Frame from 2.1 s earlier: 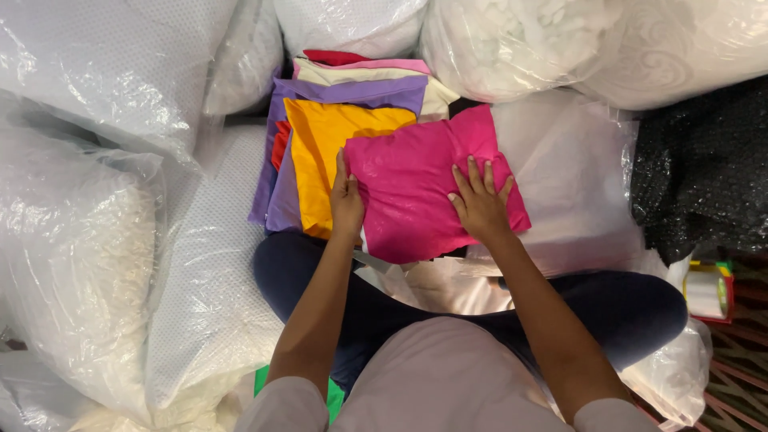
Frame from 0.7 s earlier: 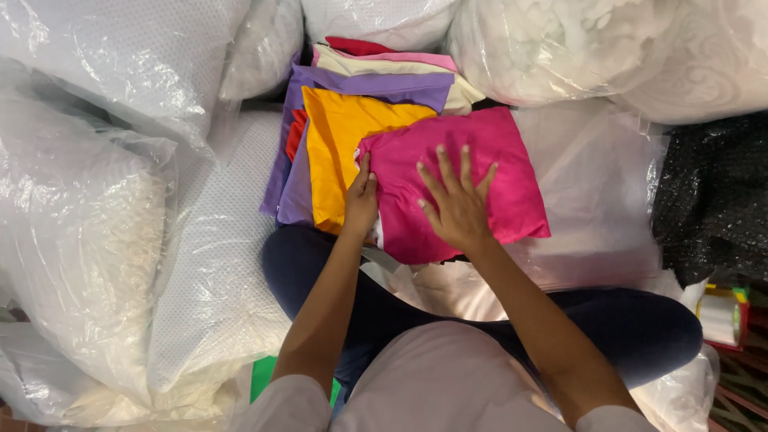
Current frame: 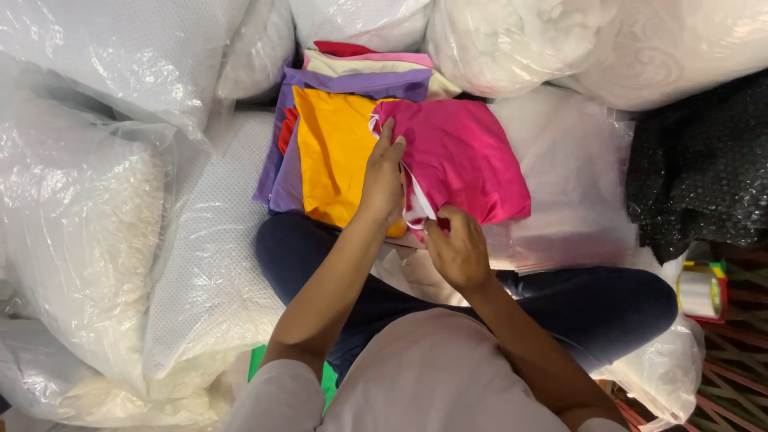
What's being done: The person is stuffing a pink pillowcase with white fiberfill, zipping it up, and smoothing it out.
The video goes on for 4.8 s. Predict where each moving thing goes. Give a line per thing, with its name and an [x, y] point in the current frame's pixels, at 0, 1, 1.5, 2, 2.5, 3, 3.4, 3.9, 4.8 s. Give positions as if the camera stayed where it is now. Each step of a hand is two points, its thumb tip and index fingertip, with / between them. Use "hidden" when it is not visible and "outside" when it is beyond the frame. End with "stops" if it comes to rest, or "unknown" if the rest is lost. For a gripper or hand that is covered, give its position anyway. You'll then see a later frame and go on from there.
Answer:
pink zippered pillowcase: [456, 163] [507, 173] [505, 160] [499, 156] [517, 147] [526, 148] [551, 142] [439, 170] [422, 176]
left hand: [397, 138]/[385, 118] [452, 64]/[462, 61] [447, 78]/[449, 66] [459, 94]/[436, 84] [455, 64]/[469, 55] [458, 97]/[461, 49] [461, 61]/[477, 44] [358, 177]/[376, 167] [366, 190]/[370, 184]
right hand: [423, 228]/[424, 221] [581, 185]/[583, 161] [584, 173]/[584, 170] [581, 164]/[557, 154] [628, 156]/[623, 146] [624, 144]/[635, 134] [653, 159]/[658, 163] [426, 247]/[430, 248] [446, 193]/[455, 165]

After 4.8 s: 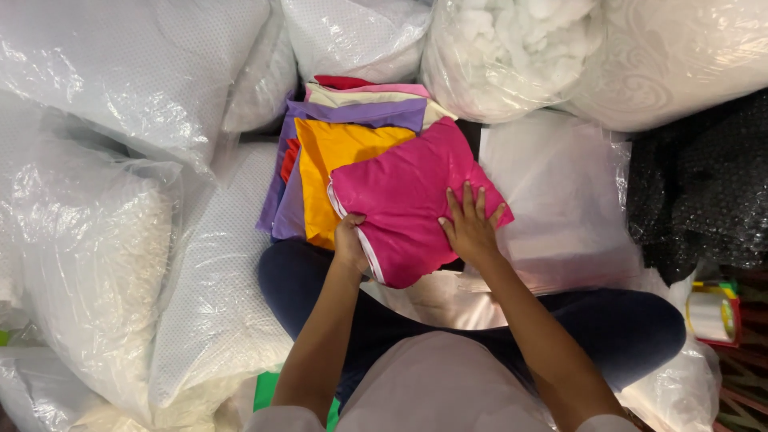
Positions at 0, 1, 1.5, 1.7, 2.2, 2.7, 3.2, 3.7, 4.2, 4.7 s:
pink zippered pillowcase: [416, 202] [429, 206] [451, 203] [450, 203] [449, 195] [450, 197] [449, 194] [447, 200] [448, 210] [449, 212]
left hand: [361, 217]/[366, 210] [366, 205]/[379, 198] [400, 173]/[385, 167] [393, 171]/[374, 160] [435, 182]/[432, 152] [435, 185]/[431, 155] [370, 173]/[374, 152] [392, 227]/[383, 229] [391, 234]/[383, 243] [377, 202]/[353, 182]
right hand: [440, 218]/[448, 190] [489, 196]/[505, 177] [442, 190]/[450, 162] [440, 191]/[445, 164] [456, 188]/[467, 161] [459, 191]/[469, 161] [455, 213]/[461, 185] [445, 231]/[449, 210] [377, 256]/[396, 249] [408, 246]/[414, 239]

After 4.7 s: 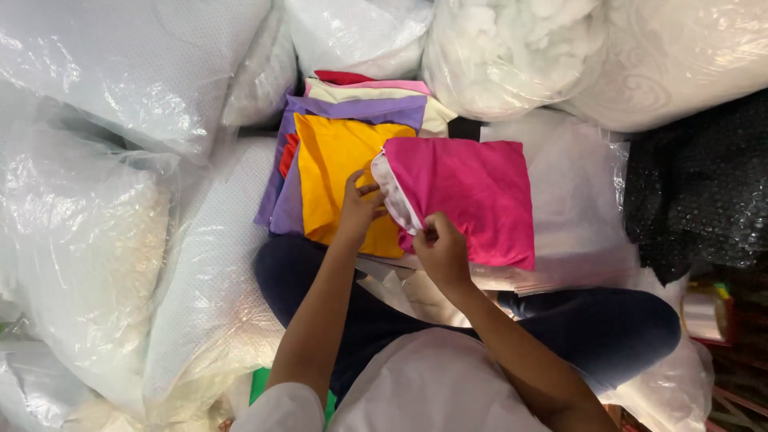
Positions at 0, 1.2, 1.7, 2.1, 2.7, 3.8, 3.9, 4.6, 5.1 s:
pink zippered pillowcase: [458, 200] [506, 155] [529, 167] [585, 149] [468, 190] [459, 187] [461, 188] [462, 183] [465, 175]
left hand: [384, 192]/[359, 173] [427, 90]/[420, 90] [444, 106]/[461, 96] [497, 85]/[512, 78] [380, 183]/[375, 178] [380, 198]/[376, 190] [376, 196]/[374, 190] [397, 194]/[376, 177] [400, 185]/[380, 173]
right hand: [416, 235]/[423, 228] [588, 166]/[600, 161] [598, 215]/[599, 201] [695, 185]/[706, 175] [456, 266]/[452, 253] [458, 162]/[469, 139] [458, 164]/[467, 142] [414, 190]/[412, 166] [432, 227]/[445, 198]

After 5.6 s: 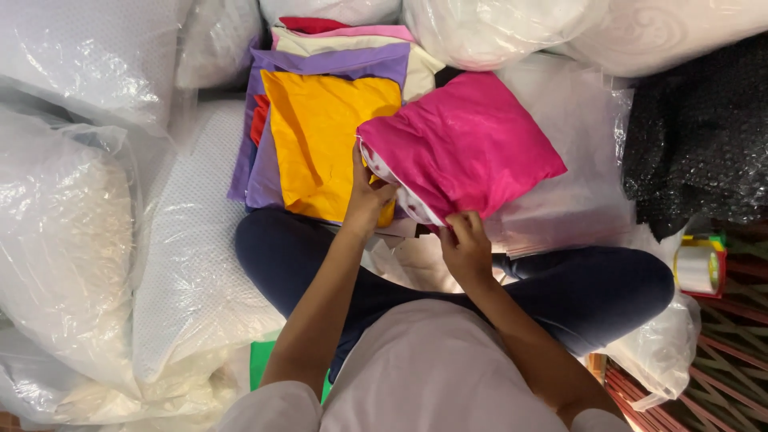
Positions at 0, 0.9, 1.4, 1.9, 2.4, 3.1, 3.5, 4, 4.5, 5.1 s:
pink zippered pillowcase: [462, 148] [518, 137] [494, 140] [483, 148] [490, 144] [504, 125] [538, 108] [439, 166] [427, 168] [426, 161]
left hand: [399, 183]/[358, 139] [441, 77]/[428, 72] [438, 86]/[424, 84] [418, 98]/[448, 110] [438, 117]/[428, 95] [450, 79]/[431, 74] [464, 47]/[450, 32] [340, 154]/[365, 147] [361, 174]/[344, 167] [359, 169]/[341, 160]
right hand: [440, 227]/[442, 221] [596, 165]/[602, 162] [556, 152]/[561, 126] [533, 151]/[530, 116] [576, 145]/[568, 127] [604, 105]/[614, 91] [667, 103]/[679, 98] [403, 255]/[402, 242] [425, 192]/[429, 165] [427, 178]/[429, 150]

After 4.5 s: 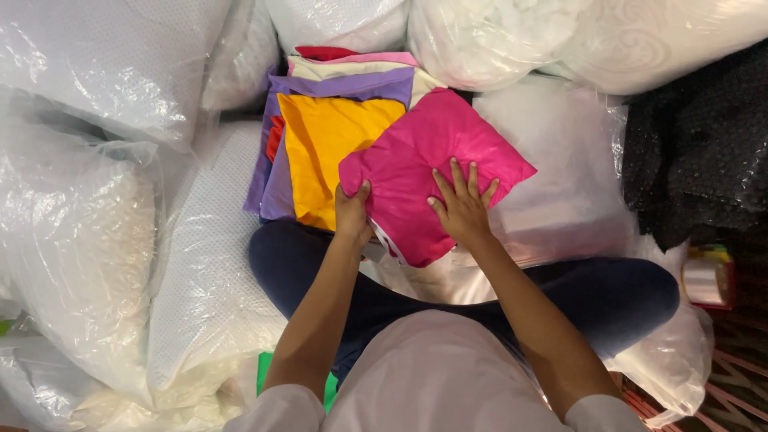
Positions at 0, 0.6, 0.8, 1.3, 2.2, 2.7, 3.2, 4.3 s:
pink zippered pillowcase: [432, 174] [431, 166] [430, 171] [438, 157] [457, 151] [451, 147] [458, 136] [451, 144]
left hand: [367, 180]/[351, 173] [365, 175]/[348, 166] [362, 175]/[347, 169] [375, 157]/[360, 153] [359, 117]/[370, 94] [349, 97]/[359, 89] [362, 98]/[367, 88] [361, 93]/[370, 86]
right hand: [430, 197]/[434, 171] [432, 183]/[434, 156] [438, 189]/[446, 157] [448, 220]/[444, 202] [547, 133]/[550, 114] [540, 117]/[534, 114] [570, 117]/[540, 108] [495, 153]/[514, 108]

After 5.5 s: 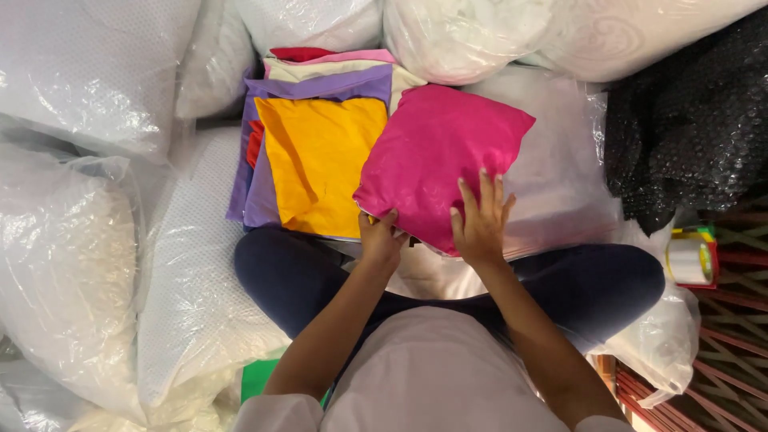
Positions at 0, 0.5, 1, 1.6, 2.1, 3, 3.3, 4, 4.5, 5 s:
pink zippered pillowcase: [444, 164] [445, 169] [473, 167] [472, 156] [462, 160] [462, 161] [465, 155] [464, 151] [468, 148] [470, 153]
left hand: [394, 209]/[371, 202] [390, 210]/[367, 200] [398, 171]/[377, 145] [416, 203]/[388, 175] [402, 194]/[379, 171] [404, 178]/[376, 165] [405, 173]/[376, 161] [396, 168]/[376, 167] [420, 209]/[423, 206] [406, 197]/[390, 192]
right hand: [455, 208]/[460, 181] [480, 191]/[510, 182] [512, 194]/[523, 186] [438, 201]/[445, 174] [469, 166]/[484, 138] [411, 155]/[414, 129] [450, 134]/[454, 110] [434, 193]/[436, 163] [416, 230]/[420, 192] [423, 227]/[415, 200]

